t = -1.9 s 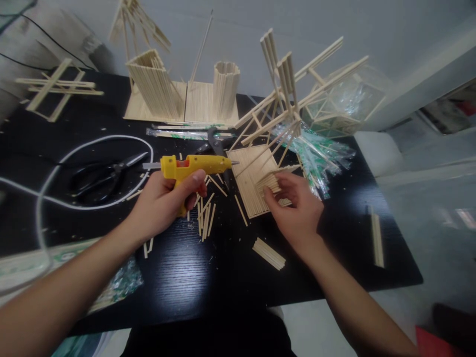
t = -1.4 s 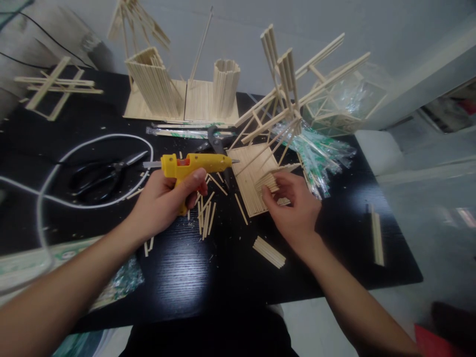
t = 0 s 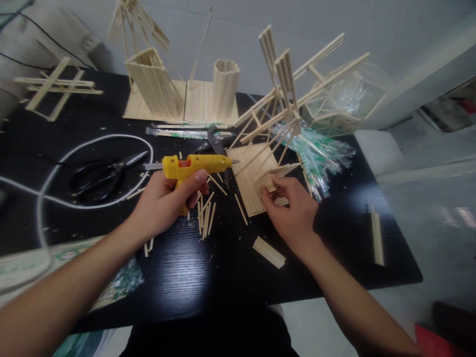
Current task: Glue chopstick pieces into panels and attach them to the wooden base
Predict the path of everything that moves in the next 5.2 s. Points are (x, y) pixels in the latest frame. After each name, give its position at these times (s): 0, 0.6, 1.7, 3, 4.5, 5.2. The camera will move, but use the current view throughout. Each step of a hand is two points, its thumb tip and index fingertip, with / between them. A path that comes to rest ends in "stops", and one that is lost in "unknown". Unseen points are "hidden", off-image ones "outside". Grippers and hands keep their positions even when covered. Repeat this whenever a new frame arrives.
yellow hot glue gun: (193, 168) (193, 167) (231, 184) (231, 179) (229, 178) (233, 182)
left hand: (205, 172)/(206, 193) (205, 172)/(206, 192) (240, 192)/(223, 204) (240, 188)/(221, 203) (238, 188)/(225, 198) (242, 192)/(217, 203)

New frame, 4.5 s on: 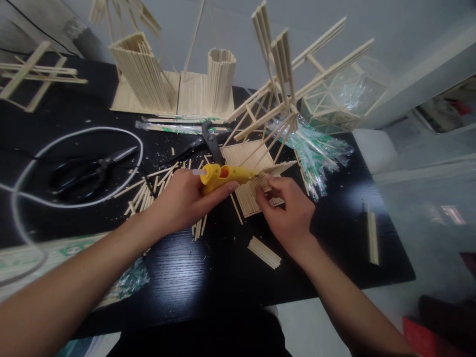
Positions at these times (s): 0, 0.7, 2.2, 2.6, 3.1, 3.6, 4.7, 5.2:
yellow hot glue gun: (223, 176) (227, 180) (224, 175) (214, 158) (207, 157) (201, 155) stops
left hand: (232, 187)/(218, 197) (237, 190)/(210, 202) (234, 186)/(216, 199) (230, 166)/(224, 184) (222, 165)/(218, 182) (216, 163)/(212, 182) (214, 161)/(211, 179) (213, 163)/(210, 178)
right hand: (263, 187)/(263, 182) (262, 187)/(262, 183) (262, 187)/(263, 183) (263, 187)/(263, 183) (259, 189)/(262, 177) (263, 197)/(270, 167) (261, 195)/(257, 174) (268, 176)/(273, 175)

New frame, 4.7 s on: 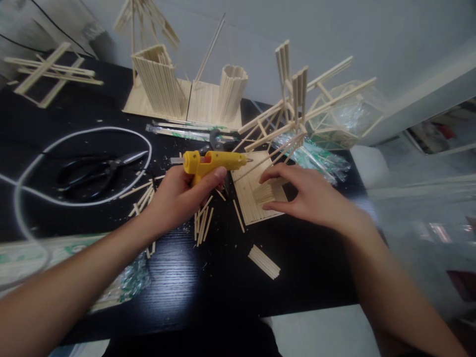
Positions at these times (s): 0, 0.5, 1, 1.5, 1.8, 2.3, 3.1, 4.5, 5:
yellow hot glue gun: (210, 162) (211, 162) (210, 162) (210, 163) (210, 163) (210, 163) (210, 163) (191, 151) (171, 147)
left hand: (226, 170)/(219, 187) (224, 172)/(218, 185) (223, 172)/(219, 186) (224, 173)/(219, 187) (225, 173)/(219, 187) (226, 172)/(219, 187) (225, 173)/(219, 188) (206, 156)/(205, 177) (188, 155)/(191, 174)
right hand: (265, 204)/(263, 184) (275, 187)/(280, 187) (272, 187)/(273, 191) (271, 187)/(273, 195) (270, 187)/(270, 189) (271, 189)/(270, 193) (272, 189)/(272, 195) unknown

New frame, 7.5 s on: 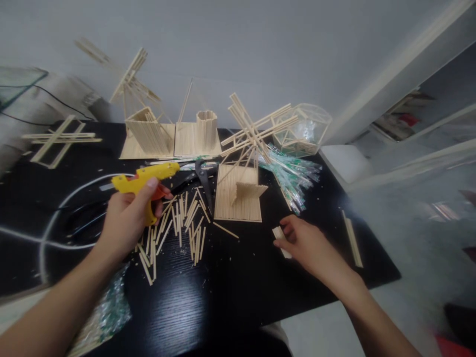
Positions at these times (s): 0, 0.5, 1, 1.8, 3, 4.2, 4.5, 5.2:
yellow hot glue gun: (142, 179) (147, 182) (153, 185) (153, 185) (156, 187) (155, 187) (156, 185) (137, 173)
small flat chopstick panel: (282, 242) (266, 214) (234, 194) (230, 198) (234, 196) (233, 197) (236, 196) (236, 234)
left hand: (157, 179)/(168, 196) (164, 181)/(172, 197) (166, 185)/(174, 202) (168, 184)/(176, 202) (170, 186)/(177, 202) (170, 186)/(178, 203) (171, 187)/(177, 202) (162, 187)/(158, 188)
right hand: (278, 240)/(279, 228) (265, 209)/(270, 206) (240, 190)/(245, 189) (240, 202)/(235, 193) (240, 199)/(237, 191) (241, 197)/(236, 191) (250, 194)/(249, 192) (232, 224)/(228, 220)

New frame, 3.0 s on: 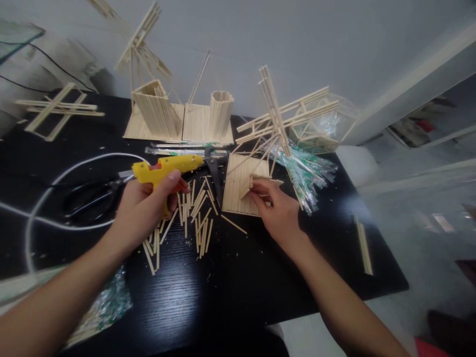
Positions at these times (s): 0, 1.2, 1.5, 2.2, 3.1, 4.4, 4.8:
yellow hot glue gun: (164, 171) (163, 171) (164, 169) (143, 153) (165, 172) (185, 183) (191, 187)
small flat chopstick panel: (248, 189) (248, 190) (252, 189) (249, 230) (239, 219) (221, 230) (216, 235)
left hand: (179, 171)/(186, 190) (180, 171)/(186, 191) (181, 172)/(186, 190) (170, 171)/(165, 172) (194, 191)/(181, 187) (207, 217)/(199, 203) (210, 222)/(204, 204)
right hand: (252, 193)/(250, 184) (255, 191)/(250, 184) (266, 189)/(264, 186) (243, 219)/(237, 214) (226, 226)/(223, 211) (216, 222)/(222, 211) (207, 236)/(216, 220)

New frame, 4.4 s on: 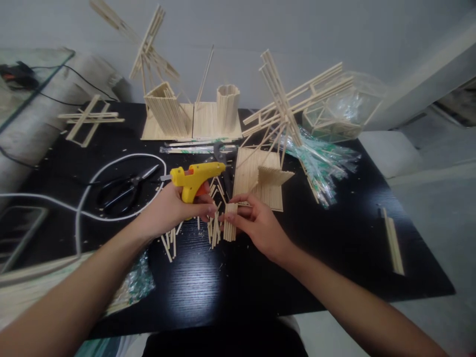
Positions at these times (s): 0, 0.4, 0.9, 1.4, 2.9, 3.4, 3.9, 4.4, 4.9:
yellow hot glue gun: (195, 178) (201, 181) (204, 184) (202, 184) (198, 181) (219, 199) stops
small flat chopstick panel: (231, 222) (226, 226) (227, 225) (230, 219) (232, 212) (243, 211) (243, 211) stops
left hand: (217, 209)/(208, 196) (220, 214)/(214, 197) (223, 215)/(216, 202) (224, 214)/(217, 202) (223, 210)/(213, 196) (234, 214)/(226, 205) stops
right hand: (224, 214)/(231, 204) (216, 227)/(226, 212) (219, 222)/(227, 209) (220, 220)/(230, 209) (224, 218)/(230, 206) (233, 216)/(241, 212) (234, 217)/(239, 210) stops

